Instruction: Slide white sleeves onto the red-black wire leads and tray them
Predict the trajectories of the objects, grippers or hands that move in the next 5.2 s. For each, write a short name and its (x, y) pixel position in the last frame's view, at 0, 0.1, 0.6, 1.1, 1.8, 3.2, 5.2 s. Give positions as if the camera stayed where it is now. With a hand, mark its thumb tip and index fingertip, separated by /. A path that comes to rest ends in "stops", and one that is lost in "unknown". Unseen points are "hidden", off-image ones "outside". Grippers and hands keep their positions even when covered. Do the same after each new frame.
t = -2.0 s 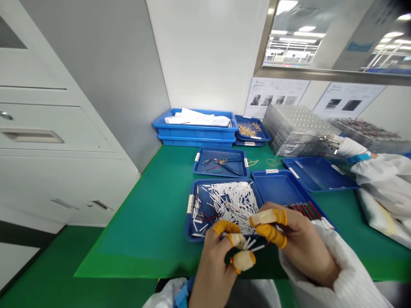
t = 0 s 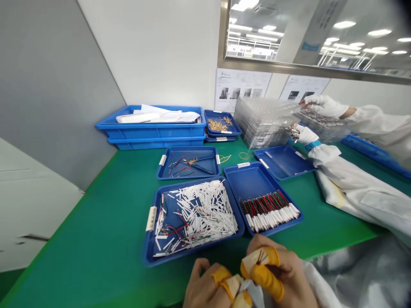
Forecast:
red-black wire lead: (257, 264) (276, 218) (266, 208) hidden hidden hidden hidden
right hand: (255, 268)/(258, 284) (270, 220)/(269, 223) (265, 203)/(260, 190) (254, 204)/(236, 198) (184, 233)/(181, 236) (223, 252)/(217, 263) (226, 217)/(219, 211)

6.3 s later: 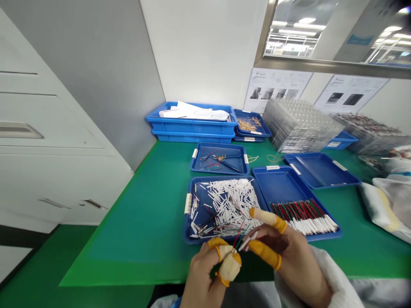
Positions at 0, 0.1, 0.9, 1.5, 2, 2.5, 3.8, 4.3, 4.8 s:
red-black wire lead: (238, 238) (240, 238) (245, 246) (250, 252) (265, 257) (279, 251) (281, 248) (328, 213) (322, 208)
small bunch of white sleeves: (248, 240) (266, 221) (266, 216) (265, 228) hidden hidden hidden hidden hidden
left hand: (228, 267)/(238, 260) (228, 268)/(238, 262) (222, 277)/(241, 266) (228, 280)/(245, 266) (251, 274)/(247, 244) (255, 263)/(273, 259) (259, 269)/(273, 273) (272, 275)/(271, 246) unknown
right hand: (255, 244)/(256, 221) (263, 231)/(265, 213) (268, 227)/(261, 211) (263, 241)/(259, 233) (271, 243)/(268, 246) (296, 245)/(291, 249) (290, 249)/(281, 237) (329, 210)/(326, 203) (317, 206)/(310, 192)

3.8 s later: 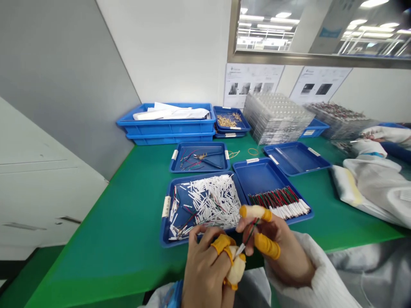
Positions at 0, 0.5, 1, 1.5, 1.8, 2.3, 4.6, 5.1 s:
red-black wire lead: (247, 240) (294, 198) (295, 194) hidden hidden hidden hidden hidden
red-black wire lead: hidden hidden hidden hidden hidden (189, 228) (187, 286) hidden
left hand: (228, 263)/(242, 264) (244, 266)/(242, 239) unknown
right hand: (250, 240)/(245, 229) (295, 195)/(293, 189) (291, 193)/(285, 180) (246, 219)/(240, 212) (200, 222)/(199, 226) (202, 222)/(194, 225) (197, 276)/(194, 274) (240, 211)/(236, 207)

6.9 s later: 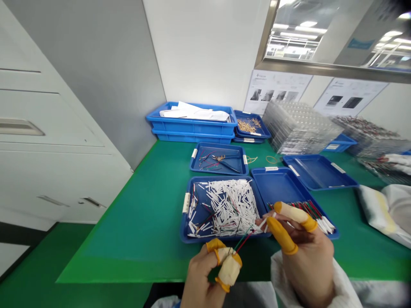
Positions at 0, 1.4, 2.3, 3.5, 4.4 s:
red-black wire lead: (240, 244) (248, 251) (255, 261) (268, 251) (262, 273)
small bunch of white sleeves: (265, 222) (270, 225) (263, 233) hidden hidden
left hand: (228, 268)/(237, 265) (231, 275)/(242, 269) (236, 282)/(249, 280) (252, 270)/(263, 262) (240, 283)/(254, 272)
right hand: (268, 226)/(276, 213) (272, 232)/(269, 217) (266, 236)/(266, 230) (301, 238)/(297, 233) (275, 260)/(278, 270)

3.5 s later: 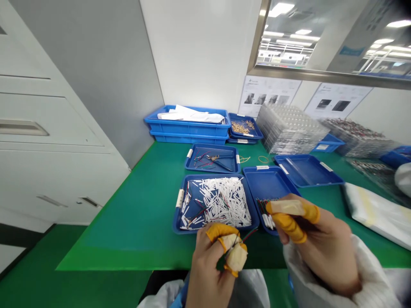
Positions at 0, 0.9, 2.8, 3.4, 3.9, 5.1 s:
red-black wire lead: (248, 236) (240, 253) (266, 205) hidden hidden hidden
left hand: (233, 253)/(243, 245) (221, 263)/(234, 253) (174, 233)/(174, 216) (243, 216)/(266, 209) (284, 210)/(299, 201) unknown
right hand: (274, 222)/(268, 215) (251, 241)/(253, 249) (273, 204)/(266, 196) (314, 227)/(299, 213) (306, 221)/(295, 206) (293, 197)/(279, 189)

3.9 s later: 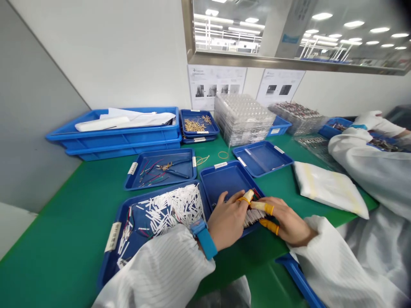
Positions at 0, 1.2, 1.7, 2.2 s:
right hand: (263, 218)/(250, 206) (248, 197)/(235, 191) (180, 235)/(178, 234) (155, 247)/(153, 248)

